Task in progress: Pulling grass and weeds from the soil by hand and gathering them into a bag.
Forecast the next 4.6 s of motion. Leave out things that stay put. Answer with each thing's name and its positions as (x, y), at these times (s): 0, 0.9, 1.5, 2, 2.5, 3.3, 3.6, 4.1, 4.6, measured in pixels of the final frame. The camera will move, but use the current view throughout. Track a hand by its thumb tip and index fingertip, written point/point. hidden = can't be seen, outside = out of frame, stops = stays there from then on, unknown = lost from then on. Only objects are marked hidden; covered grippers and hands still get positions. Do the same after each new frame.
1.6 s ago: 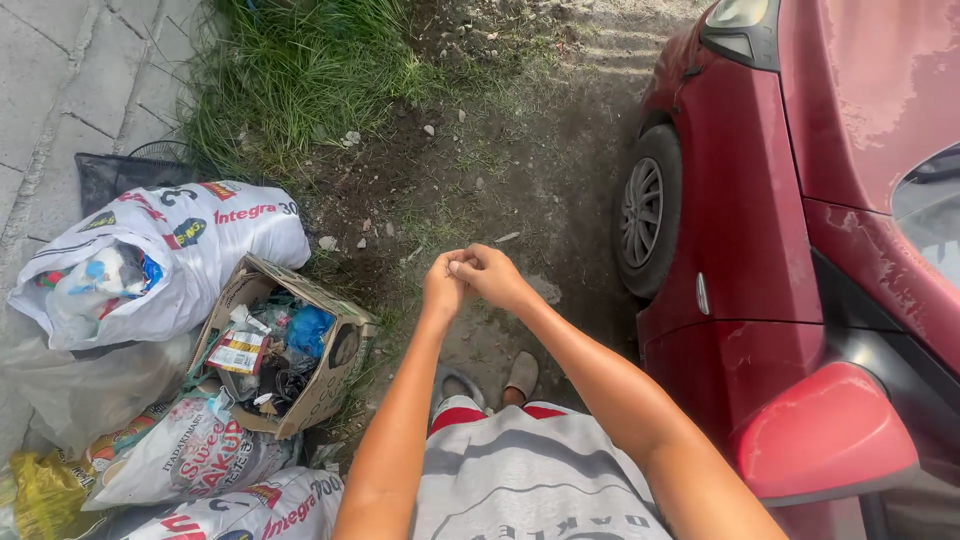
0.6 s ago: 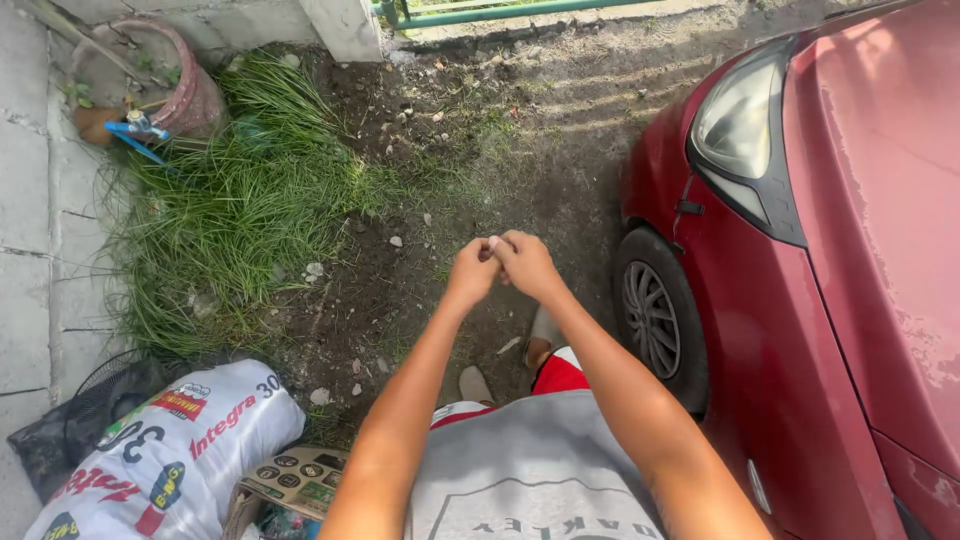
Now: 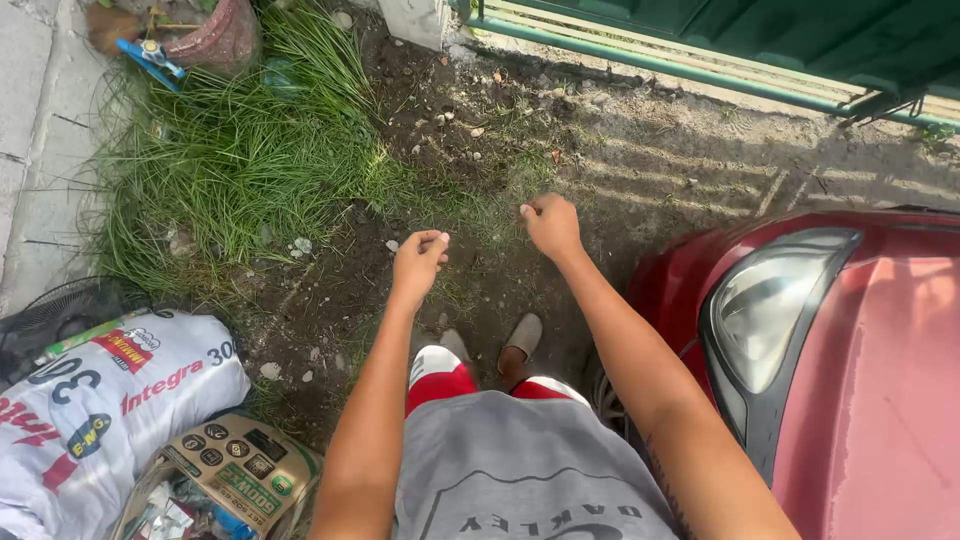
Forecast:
left hand: (447, 238)/(442, 236) (454, 98)/(454, 104) (454, 132)/(453, 137) (457, 156)/(456, 160) (464, 150)/(467, 156) (446, 164)/(451, 162) (451, 162)/(455, 160) (443, 178)/(448, 173) (433, 177)/(444, 177)
right hand: (523, 209)/(531, 217) (523, 100)/(522, 103) (486, 129)/(490, 126) (478, 146)/(475, 145) (475, 135)/(477, 135) (471, 149)/(470, 143) (480, 147)/(481, 147) (457, 157)/(449, 155) (473, 153)/(470, 147)

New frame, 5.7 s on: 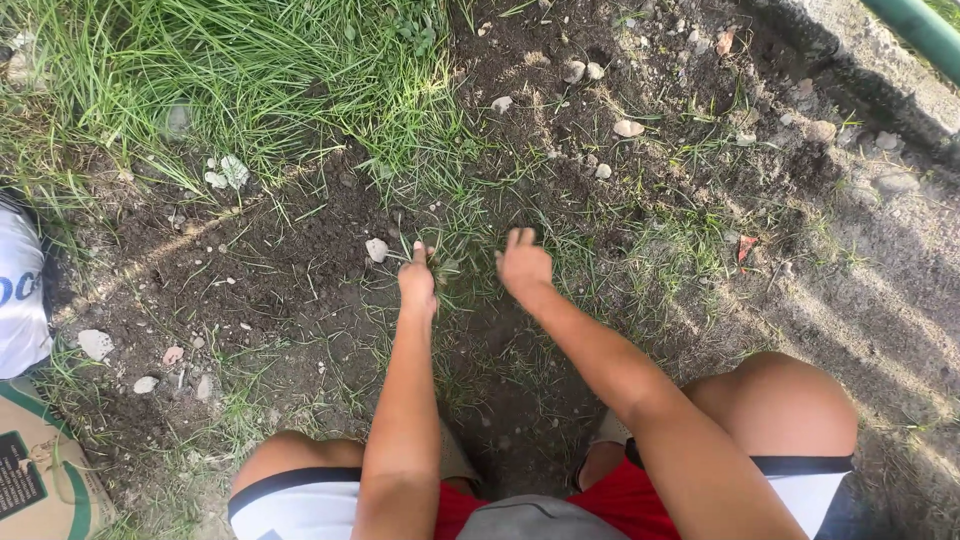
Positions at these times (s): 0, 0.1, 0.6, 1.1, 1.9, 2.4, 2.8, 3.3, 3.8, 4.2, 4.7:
bunch of grass and weeds: (437, 274) (441, 277) (472, 282) (449, 277) (463, 277) (452, 286) (441, 274) (447, 279) (448, 271) (448, 268) (469, 267)
left hand: (416, 243)/(430, 253) (421, 246)/(434, 253) (464, 250)/(472, 260) (440, 245)/(454, 250) (440, 239)/(459, 246) (448, 249)/(458, 254) (413, 234)/(430, 242) (429, 242)/(443, 250) (428, 237)/(437, 244) (434, 232)/(425, 250) (469, 230)/(471, 235)
right hand: (499, 253)/(520, 232) (513, 253)/(541, 228) (531, 251)/(541, 257) (448, 271)/(449, 262) (537, 254)/(542, 246) (452, 286)/(455, 275) (505, 252)/(514, 234) (514, 246)/(517, 247) (461, 245)/(458, 238) (528, 227)/(532, 224) (469, 278)/(473, 260)

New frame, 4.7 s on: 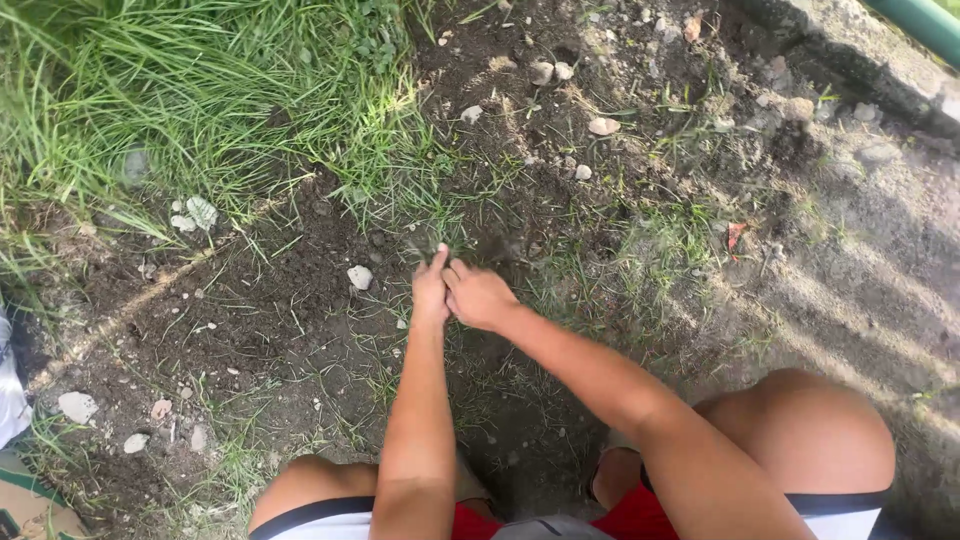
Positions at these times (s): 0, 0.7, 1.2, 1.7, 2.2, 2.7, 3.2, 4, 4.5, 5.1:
bunch of grass and weeds: (449, 285) (473, 288) (474, 275) (474, 281) (470, 273) (465, 290) (472, 283) (475, 289) stops
left hand: (444, 248)/(447, 252) (471, 239)/(471, 249) (465, 234)/(460, 244) (470, 239)/(471, 249) (458, 241)/(465, 250) (453, 249)/(460, 255) (465, 250)/(463, 259) (467, 248)/(461, 253) (469, 255)/(457, 264) (460, 253)/(468, 265)
right hand: (449, 296)/(451, 277) (542, 246)/(552, 244) (514, 252)/(523, 239) (539, 243)/(544, 239) (484, 268)/(480, 243) (539, 197)/(548, 199) (477, 272)/(488, 271) (538, 231)/(550, 230) (572, 199)/(581, 209) (497, 249)/(509, 251)

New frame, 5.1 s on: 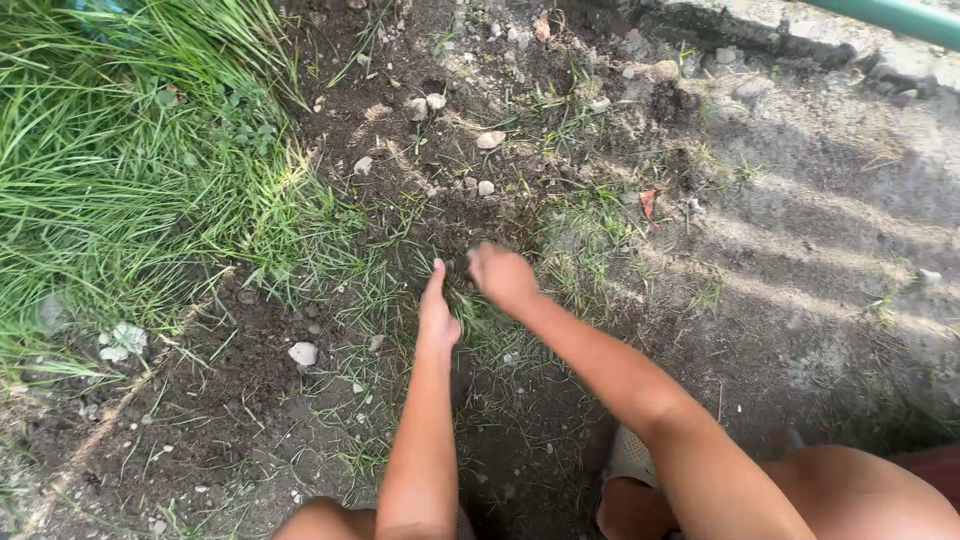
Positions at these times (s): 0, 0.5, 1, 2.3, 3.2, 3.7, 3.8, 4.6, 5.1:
left hand: (438, 270)/(449, 280) (430, 263)/(435, 266) (446, 265)/(440, 275) (449, 268)/(455, 272) (450, 272)/(453, 277) (453, 269)/(451, 273) (448, 267)/(445, 274) (432, 273)/(418, 288) (444, 270)/(441, 272)
right hand: (471, 258)/(485, 258) (535, 205)/(573, 196) (545, 203)/(554, 208) (549, 206)/(557, 200) (571, 203)/(583, 212) (535, 215)/(539, 223) (488, 234)/(500, 244) (560, 216)/(572, 221) (577, 238)/(613, 237)

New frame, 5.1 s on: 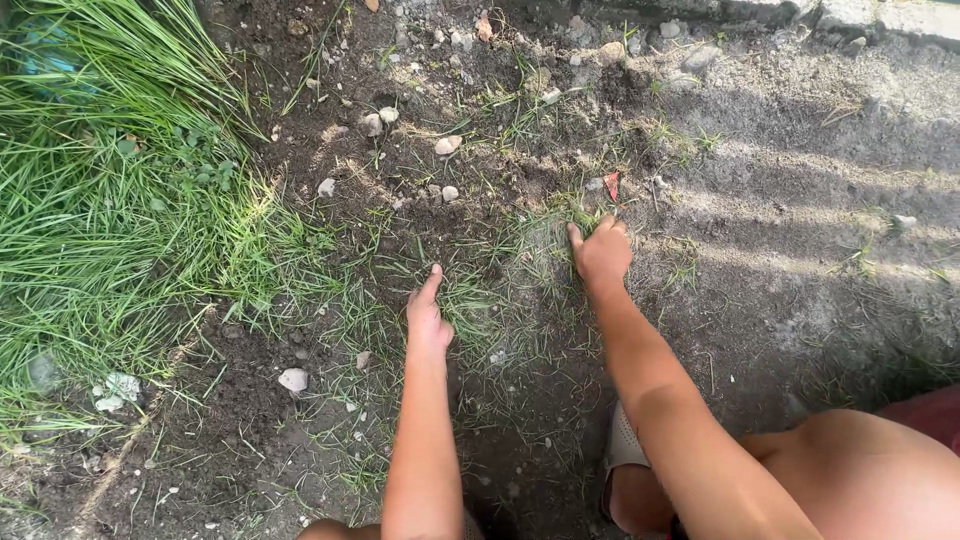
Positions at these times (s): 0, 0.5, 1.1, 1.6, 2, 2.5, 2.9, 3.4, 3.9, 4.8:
bunch of grass and weeds: (454, 305) (474, 302) (476, 297) (452, 294) (460, 295) (466, 291) (467, 296) (467, 289) (459, 297) (483, 291)
left hand: (436, 269)/(435, 271) (466, 271)/(457, 272) (456, 264)/(460, 263) (426, 263)/(419, 266) (444, 261)/(442, 261) (449, 264)/(438, 270) (452, 265)/(441, 272) (457, 261)/(434, 281) (449, 264)/(453, 270) (477, 271)/(476, 268)
right hand: (572, 225)/(609, 222) (577, 221)/(589, 224) (508, 253)/(510, 236) (520, 232)/(560, 223) (535, 233)/(545, 229) (523, 211)/(530, 214) (553, 204)/(580, 210) (554, 217)/(572, 210) (460, 303)/(460, 283) (570, 248)/(581, 249)

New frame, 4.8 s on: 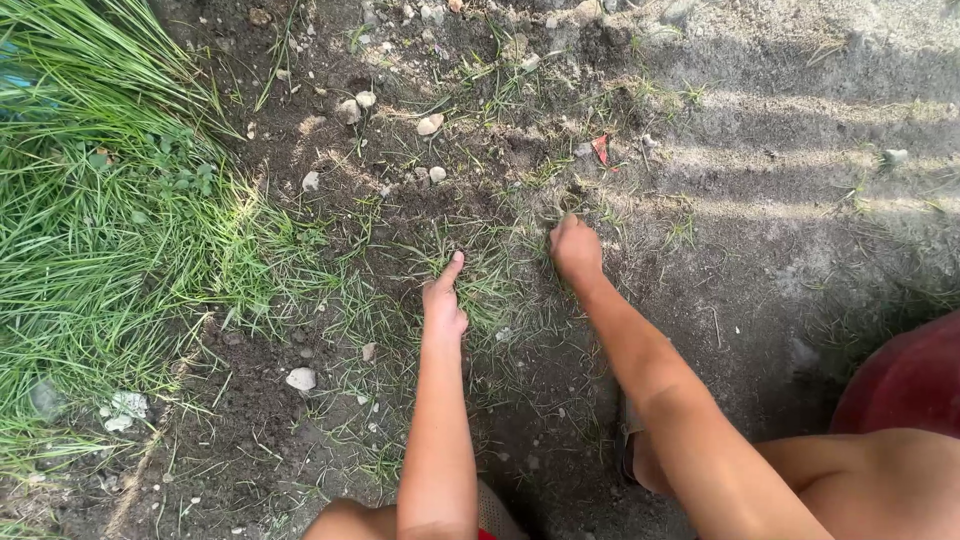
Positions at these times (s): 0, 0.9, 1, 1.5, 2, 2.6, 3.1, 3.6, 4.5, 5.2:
bunch of grass and weeds: (466, 279) (456, 269) (447, 272) (449, 278) (441, 254) (364, 228) (311, 264) (333, 265) (337, 312) (374, 319)
left hand: (458, 258)/(458, 255) (454, 249)/(459, 248) (441, 247)/(446, 249) (429, 245)/(438, 250) (444, 221)/(445, 222) (315, 183)/(329, 182) (257, 237)/(272, 236) (294, 244)/(302, 239) (297, 304)/(311, 299) (353, 306)/(361, 306)
right hand: (555, 227)/(568, 227) (460, 283)/(467, 272) (460, 282)/(459, 266) (544, 193)/(547, 187) (458, 282)/(450, 264) (486, 141)/(492, 134) (428, 192)/(433, 174) (324, 220)/(327, 178) (395, 268)/(371, 247) (404, 247)/(393, 242)

